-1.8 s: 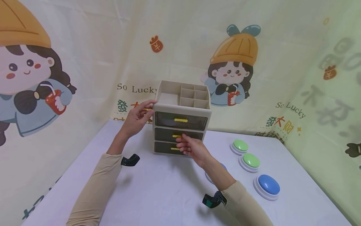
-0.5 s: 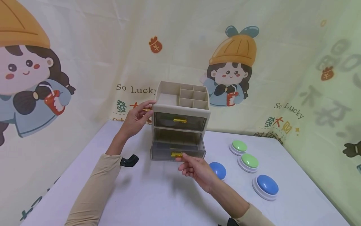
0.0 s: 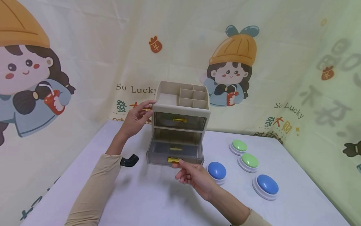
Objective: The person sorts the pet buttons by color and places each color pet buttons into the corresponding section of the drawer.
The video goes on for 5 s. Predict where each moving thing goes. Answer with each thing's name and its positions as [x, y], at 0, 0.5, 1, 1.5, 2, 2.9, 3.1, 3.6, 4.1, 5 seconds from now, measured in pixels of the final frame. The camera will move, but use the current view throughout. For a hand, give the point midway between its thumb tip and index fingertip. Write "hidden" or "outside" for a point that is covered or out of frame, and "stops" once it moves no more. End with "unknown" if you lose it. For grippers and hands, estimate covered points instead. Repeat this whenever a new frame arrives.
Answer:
right hand: [174, 166] [173, 178] [179, 184] [194, 186] [208, 181] [229, 162] [233, 159] [242, 153] [247, 152] [247, 157]

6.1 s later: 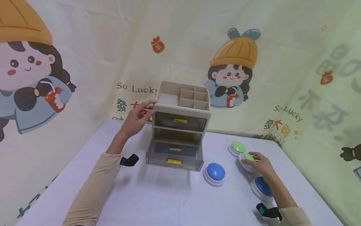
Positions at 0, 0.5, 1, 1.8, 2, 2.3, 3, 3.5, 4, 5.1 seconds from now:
green pet button with white base: [248, 161] [246, 158] [242, 156] [228, 150] [226, 151] [221, 150] [209, 146] [201, 145] [194, 143] [177, 143]
right hand: [248, 158] [247, 155] [243, 151] [231, 145] [228, 145] [221, 146] [210, 143] [198, 143] [192, 141] [173, 142]

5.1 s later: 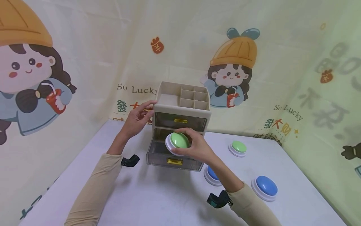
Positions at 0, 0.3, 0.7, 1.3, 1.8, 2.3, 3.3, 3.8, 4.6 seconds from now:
green pet button with white base: [178, 143] [172, 143] [165, 144] [165, 150] stops
right hand: [173, 142] [167, 143] [161, 144] [163, 140] [169, 137] [177, 136] [201, 135] [217, 131] [221, 138]

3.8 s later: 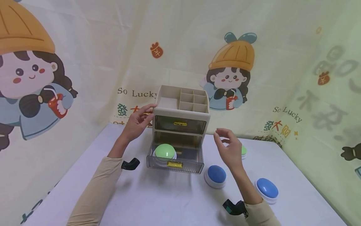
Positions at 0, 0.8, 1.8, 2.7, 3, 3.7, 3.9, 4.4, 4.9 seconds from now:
green pet button with white base: [243, 151] [243, 151] [243, 151] [236, 148] [236, 148] [236, 149] [236, 149] [237, 149] [237, 145]
right hand: [217, 133] [220, 140] [236, 140] [240, 144] [239, 146] [240, 151] [241, 151] [241, 150] [241, 147]

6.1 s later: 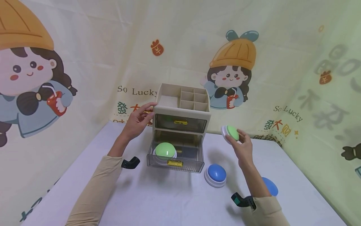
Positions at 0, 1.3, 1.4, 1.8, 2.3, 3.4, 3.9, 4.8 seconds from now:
green pet button with white base: [231, 134] [218, 133] [215, 134] [208, 138] [200, 142] [186, 153] stops
right hand: [235, 133] [220, 135] [218, 135] [211, 138] [201, 143] [191, 150] [192, 153] [181, 173]

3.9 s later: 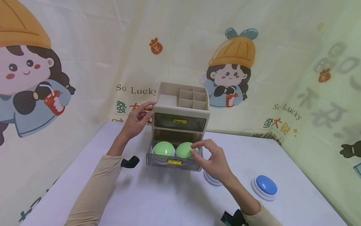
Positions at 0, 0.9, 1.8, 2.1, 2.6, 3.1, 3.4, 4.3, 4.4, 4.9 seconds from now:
translucent gray drawer with yellow handle: [175, 156] [175, 156] [175, 156] [175, 156] [176, 155] [177, 149] [177, 146] [178, 140] [178, 139] [178, 136]
right hand: [192, 152] [181, 172] [172, 179] [173, 175] [175, 170] [178, 159] [177, 154] [178, 145] [178, 144] [178, 140]

